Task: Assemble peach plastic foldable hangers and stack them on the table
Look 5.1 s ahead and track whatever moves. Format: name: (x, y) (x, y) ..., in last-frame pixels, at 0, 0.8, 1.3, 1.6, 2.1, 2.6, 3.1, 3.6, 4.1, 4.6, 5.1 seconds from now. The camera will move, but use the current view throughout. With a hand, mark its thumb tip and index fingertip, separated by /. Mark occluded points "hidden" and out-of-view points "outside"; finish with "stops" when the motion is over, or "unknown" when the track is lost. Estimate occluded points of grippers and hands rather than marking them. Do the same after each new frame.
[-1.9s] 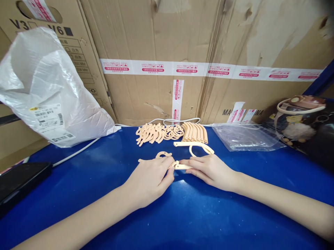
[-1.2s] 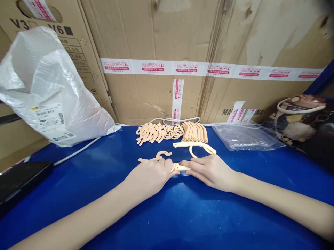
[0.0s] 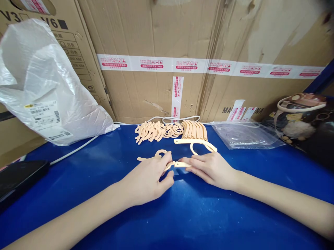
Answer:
peach foldable hanger body: (201, 150) (200, 152) (198, 154) (198, 154) (197, 156) (197, 157) (197, 157) (196, 157) (191, 163) (190, 168) (191, 166)
peach hanger end clip: (169, 166) (173, 168) (174, 168) (174, 169) hidden hidden hidden hidden hidden (135, 169) hidden
left hand: (172, 169)/(170, 173) (175, 173)/(167, 171) (179, 173)/(166, 172) (181, 173)/(166, 173) (180, 175)/(166, 175) (176, 174)/(167, 176) (176, 175)/(167, 178) (183, 182)/(173, 180) (180, 179)/(170, 179) (182, 190)/(170, 185) (174, 172)/(176, 174)
right hand: (189, 169)/(180, 161) (187, 174)/(180, 165) (188, 174)/(177, 167) (188, 175)/(176, 169) (187, 178)/(176, 175) (188, 178)/(175, 173) (187, 179)/(175, 174) (188, 181)/(178, 176) (198, 150)/(195, 151) (194, 152)/(195, 154) (199, 148)/(192, 153)

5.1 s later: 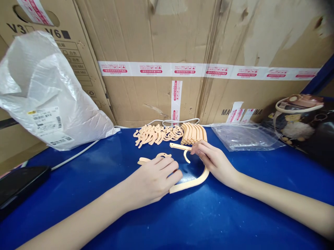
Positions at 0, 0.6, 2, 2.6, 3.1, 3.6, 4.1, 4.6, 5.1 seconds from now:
peach foldable hanger body: (191, 169) (192, 170) (190, 169) (190, 174) (193, 178) (193, 187) (186, 199) (170, 183) (167, 173)
peach hanger end clip: hidden hidden hidden hidden hidden (182, 169) (184, 173) (178, 166) (171, 158)
peach hanger end clip: (156, 158) (156, 158) (156, 158) (156, 158) (156, 158) (156, 158) (154, 161) (189, 147) (215, 158)
left hand: (174, 176)/(176, 177) (178, 179)/(173, 170) (178, 182)/(187, 182) (180, 185)/(191, 182) (174, 184)/(185, 185) (175, 191)/(184, 191) (184, 191)/(178, 190) (163, 174)/(174, 172) (162, 161)/(165, 165)
right hand: (199, 151)/(192, 156) (199, 157)/(187, 158) (195, 159)/(189, 162) (193, 168)/(186, 174) (193, 163)/(193, 169) (191, 164)/(205, 175) (170, 157)/(170, 154) (193, 132)/(192, 134) (203, 147)/(205, 153)

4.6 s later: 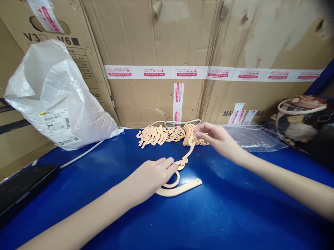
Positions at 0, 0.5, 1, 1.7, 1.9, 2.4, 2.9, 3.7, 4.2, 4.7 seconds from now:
peach foldable hanger body: (172, 182) (170, 172) (175, 175) (176, 167) (176, 167) (177, 169) (178, 169) (180, 170) (180, 171) (172, 175)
peach hanger end clip: (181, 165) (174, 158) hidden hidden hidden hidden hidden hidden hidden hidden
peach hanger end clip: (191, 147) (215, 157) (199, 158) (196, 160) (198, 161) (197, 166) (194, 166) (203, 169) (203, 173) (202, 177)
left hand: (166, 174)/(176, 171) (165, 161)/(168, 164) (189, 197)/(190, 175) (182, 171)/(178, 174) (182, 173)/(178, 175) (184, 176)/(187, 171) (183, 175)/(185, 176) (183, 178)/(183, 183) (183, 179)/(182, 183) (173, 172)/(172, 174)
right hand: (195, 133)/(194, 135) (205, 147)/(207, 153) (199, 159)/(198, 164) (192, 161)/(198, 172) (191, 164)/(197, 173) (191, 169)/(198, 175) (193, 170)/(198, 173) (193, 172)/(193, 174) (194, 174)/(195, 177) (201, 182)/(199, 183)

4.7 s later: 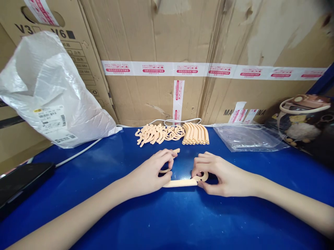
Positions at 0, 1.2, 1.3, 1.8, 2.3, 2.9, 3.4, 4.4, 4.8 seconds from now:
peach foldable hanger body: (171, 175) (172, 177) (174, 175) (183, 176) (186, 177) (186, 168) (187, 172) stops
peach hanger end clip: (202, 178) hidden hidden (189, 160) (182, 165) (172, 173) (173, 178) stops
left hand: (171, 171)/(171, 174) (176, 169)/(177, 158) (176, 167)/(178, 160) (171, 168)/(185, 164) (171, 181)/(186, 163) (181, 185)/(180, 153) (185, 196)/(182, 155) (181, 190)/(182, 154) (175, 182)/(183, 152)
right hand: (201, 182)/(198, 184) (199, 197)/(185, 197) (201, 188)/(184, 187) (199, 162)/(194, 163) (195, 173)/(186, 170) (195, 161)/(200, 168) (194, 165)/(200, 171) (194, 171)/(200, 177) (193, 171)/(202, 176)

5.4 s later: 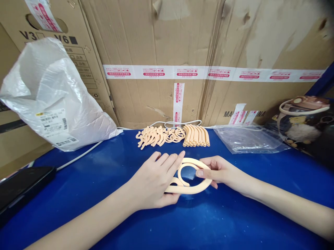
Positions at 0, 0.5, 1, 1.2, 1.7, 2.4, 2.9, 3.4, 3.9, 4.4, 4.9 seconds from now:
peach foldable hanger body: (188, 176) (185, 172) (148, 163) (147, 164) (148, 161) (150, 157) stops
peach hanger end clip: (176, 181) (172, 177) (138, 167) (137, 168) (138, 165) (139, 160) stops
left hand: (180, 189)/(185, 156) (180, 189)/(184, 162) (145, 177)/(149, 152) (140, 175)/(145, 149) (133, 171)/(138, 155) (136, 165)/(137, 152) (135, 164)/(136, 151) (197, 195)/(189, 165) (187, 185)/(189, 167) (185, 186)/(187, 166) (185, 185)/(187, 166)
right hand: (195, 172)/(204, 180) (201, 153)/(199, 174) (197, 175)/(191, 170) (197, 174)/(191, 169) (196, 175)/(190, 170) (196, 175)/(189, 170) (195, 175)/(186, 165) (195, 175)/(188, 155) (194, 175)/(187, 156) (207, 130)/(209, 126) (204, 131)/(208, 126)

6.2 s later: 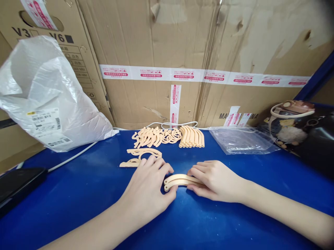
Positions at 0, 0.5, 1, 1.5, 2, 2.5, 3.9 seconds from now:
pair of curved peach hanger arms: (186, 181) (191, 191) stops
peach hanger hook: hidden hidden hidden hidden hidden (167, 134) (167, 164)
left hand: (173, 183)/(173, 179) (177, 192)/(176, 192) (176, 174)/(169, 172) (181, 196)/(175, 191) (178, 198)/(173, 194) (177, 199)/(173, 195) (140, 134)/(133, 142)
right hand: (189, 186)/(194, 183) (196, 160)/(207, 171) (194, 170)/(199, 177) (185, 139)/(185, 140) (165, 140)/(168, 139) (166, 136)/(166, 138) (173, 175)/(171, 175)

